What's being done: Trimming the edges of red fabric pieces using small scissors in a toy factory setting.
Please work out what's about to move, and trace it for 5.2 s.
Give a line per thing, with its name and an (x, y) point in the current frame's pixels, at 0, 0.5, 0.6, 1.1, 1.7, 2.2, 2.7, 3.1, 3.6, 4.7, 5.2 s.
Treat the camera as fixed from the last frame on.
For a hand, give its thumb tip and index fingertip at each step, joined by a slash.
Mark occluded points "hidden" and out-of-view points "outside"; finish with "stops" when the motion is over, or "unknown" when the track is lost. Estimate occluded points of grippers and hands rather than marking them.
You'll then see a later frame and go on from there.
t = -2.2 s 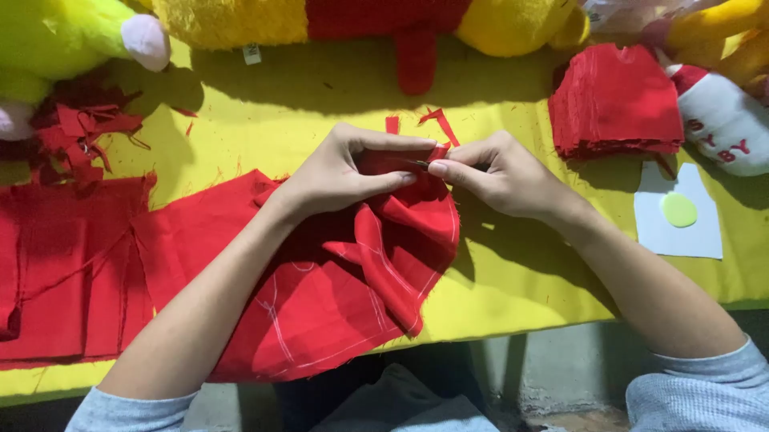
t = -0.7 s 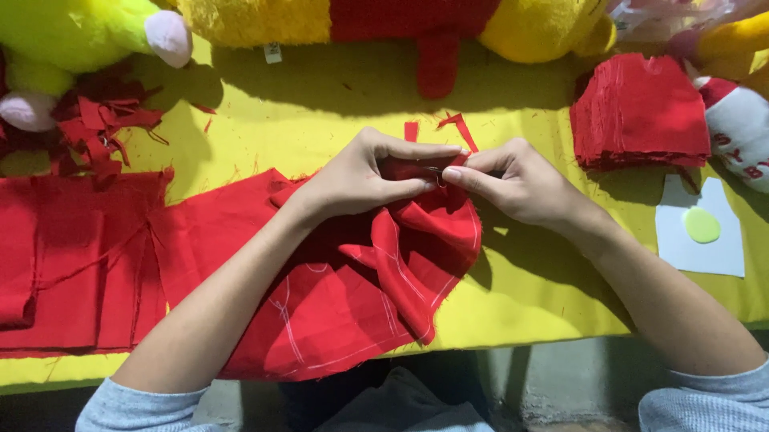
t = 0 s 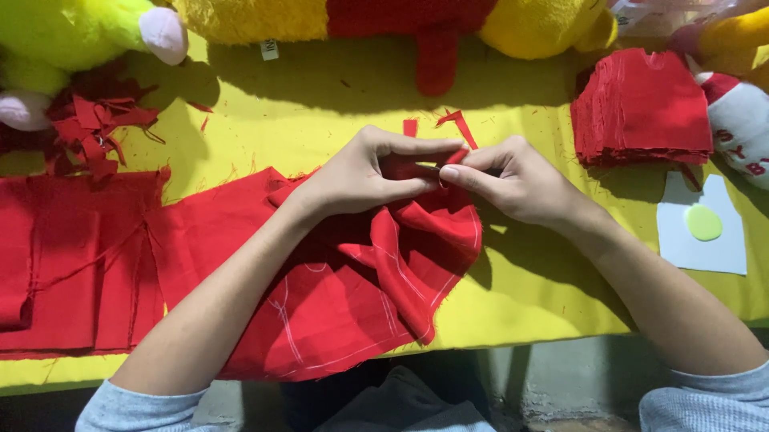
small thread snips: (449, 169) (479, 146) (490, 162) (523, 112) (524, 136) (508, 138) (467, 139) (526, 115) (540, 106) (508, 121) (525, 106)
left hand: (435, 188)/(459, 139) (417, 154)/(413, 57) (418, 158)/(422, 65) (423, 134)/(390, 51) (439, 152)/(405, 103) (423, 145)/(405, 85) (443, 173)/(416, 104) (443, 169)/(420, 124) (425, 136)/(405, 101) (407, 146)/(393, 48) (433, 158)/(440, 141)
right hand: (444, 178)/(474, 209) (467, 150)/(455, 155) (445, 173)/(450, 168) (491, 124)/(486, 130) (482, 139)/(516, 161) (471, 143)/(471, 148) (452, 164)/(434, 142) (470, 149)/(497, 147) (485, 130)/(512, 132) (471, 143)/(466, 137) (491, 131)/(486, 129)

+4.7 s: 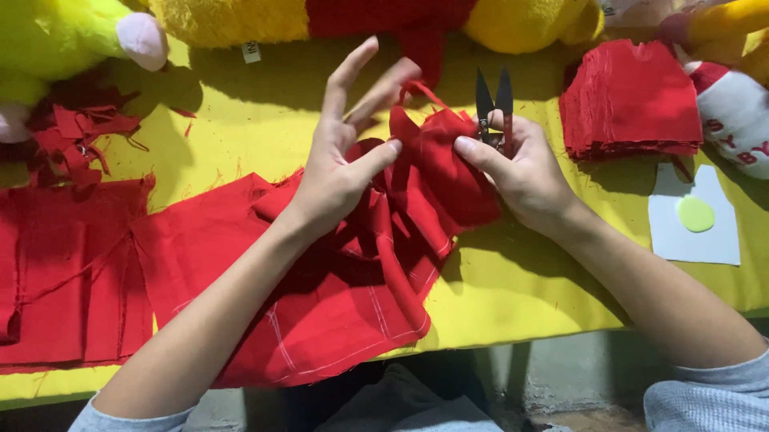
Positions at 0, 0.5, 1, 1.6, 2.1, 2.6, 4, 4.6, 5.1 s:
small thread snips: (495, 118) (513, 101) (516, 108) (494, 118) (477, 139) (465, 149) (453, 157) (451, 154) (451, 150)
left hand: (393, 146)/(372, 46) (421, 157)/(427, 140) (421, 155)/(394, 105) (415, 152)/(449, 144) (403, 129)/(395, 102) (425, 146)/(405, 98) (424, 157)/(416, 100) (426, 155)/(415, 95) (425, 152)/(413, 89)
right hand: (459, 141)/(454, 135) (479, 128)/(474, 126) (471, 138)/(462, 119) (455, 137)/(459, 134) (477, 129)/(466, 166) (481, 143)/(474, 183) (457, 165)/(435, 142) (455, 163)/(433, 139) (456, 158)/(435, 138)

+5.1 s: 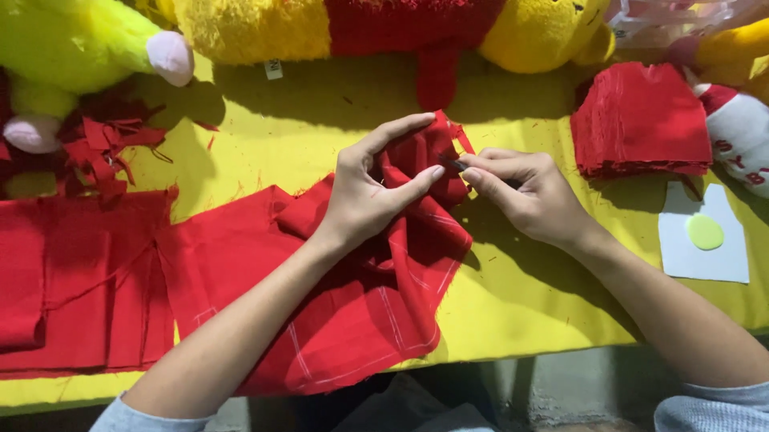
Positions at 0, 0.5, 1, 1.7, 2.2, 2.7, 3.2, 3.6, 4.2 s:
red fabric with white chalk outlines: (351, 276) (350, 271) (349, 269) (352, 275) (357, 275) (353, 273) (355, 266) (360, 263) (363, 250)
small thread snips: (465, 167) (460, 166) (466, 164) (469, 174) (467, 174) (467, 171) (466, 137) (499, 127) (486, 123)
left hand: (441, 169)/(432, 110) (440, 171)/(432, 113) (439, 171)/(431, 114) (443, 182)/(440, 124) (447, 182)/(442, 122) (434, 163)/(430, 114) (421, 123)/(425, 108) (443, 126)/(429, 84) (442, 124)/(433, 86)
right hand: (470, 175)/(450, 154) (467, 176)/(448, 152) (470, 175)/(453, 153) (472, 181)/(447, 167) (466, 183)/(452, 200) (480, 181)/(458, 170) (472, 134)/(468, 176) (465, 129)/(460, 147) (468, 129)/(463, 138)

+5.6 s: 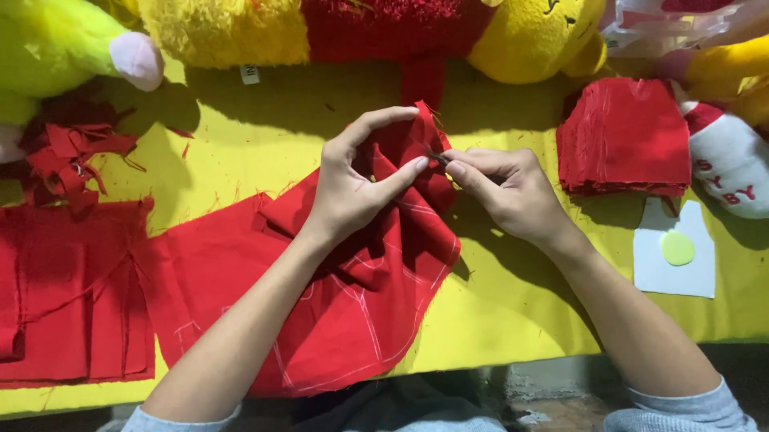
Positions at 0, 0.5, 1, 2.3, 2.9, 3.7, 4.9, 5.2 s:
left hand: (426, 159)/(415, 107) (426, 164)/(418, 110) (429, 168)/(422, 114) stops

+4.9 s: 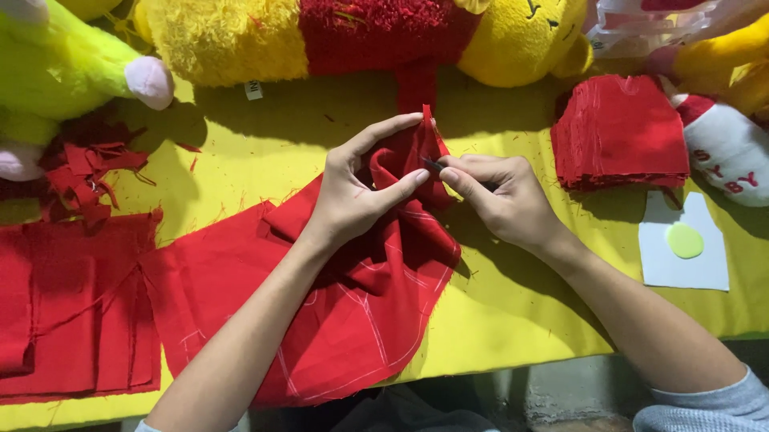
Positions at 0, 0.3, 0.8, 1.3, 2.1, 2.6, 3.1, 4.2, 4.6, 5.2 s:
left hand: (427, 172)/(417, 110) (425, 171)/(415, 109) (430, 174)/(418, 111) (432, 175)/(418, 112) (435, 178)/(424, 114) (430, 171)/(429, 116) (431, 174)/(426, 108) (439, 182)/(429, 104) (440, 187)/(433, 110) (441, 190)/(434, 112)
right hand: (445, 174)/(428, 153) (442, 171)/(425, 150) (445, 170)/(426, 153) (436, 171)/(418, 154) (444, 170)/(428, 163) (446, 172)/(430, 166) (445, 172)/(428, 171) (445, 168)/(446, 203) (444, 170)/(455, 208) (445, 171)/(456, 212)

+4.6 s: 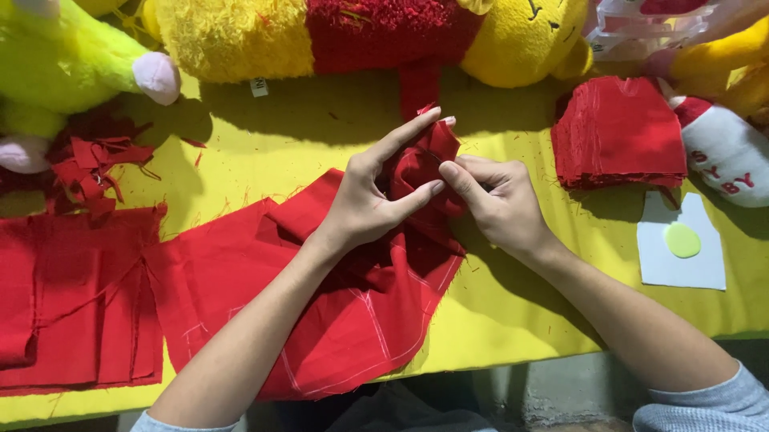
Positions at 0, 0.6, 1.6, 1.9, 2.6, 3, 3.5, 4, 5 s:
small thread snips: (442, 164) (442, 162) (448, 155) (464, 147) (464, 172) (450, 169) (472, 175) (463, 171) (475, 177)
left hand: (442, 183)/(437, 107) (443, 187)/(438, 109) (437, 178)/(426, 94) (420, 165)/(415, 93) (422, 159)/(423, 130) (431, 167)/(429, 131) (436, 180)/(439, 137) (434, 172)/(432, 132) (436, 186)/(439, 149)
right hand: (446, 167)/(457, 205) (447, 168)/(458, 209) (456, 160)/(456, 200) (472, 136)/(465, 188) (446, 179)/(442, 179) (460, 170)/(447, 187) (472, 167)/(476, 212) (472, 169)/(447, 177) (479, 165)/(489, 208)

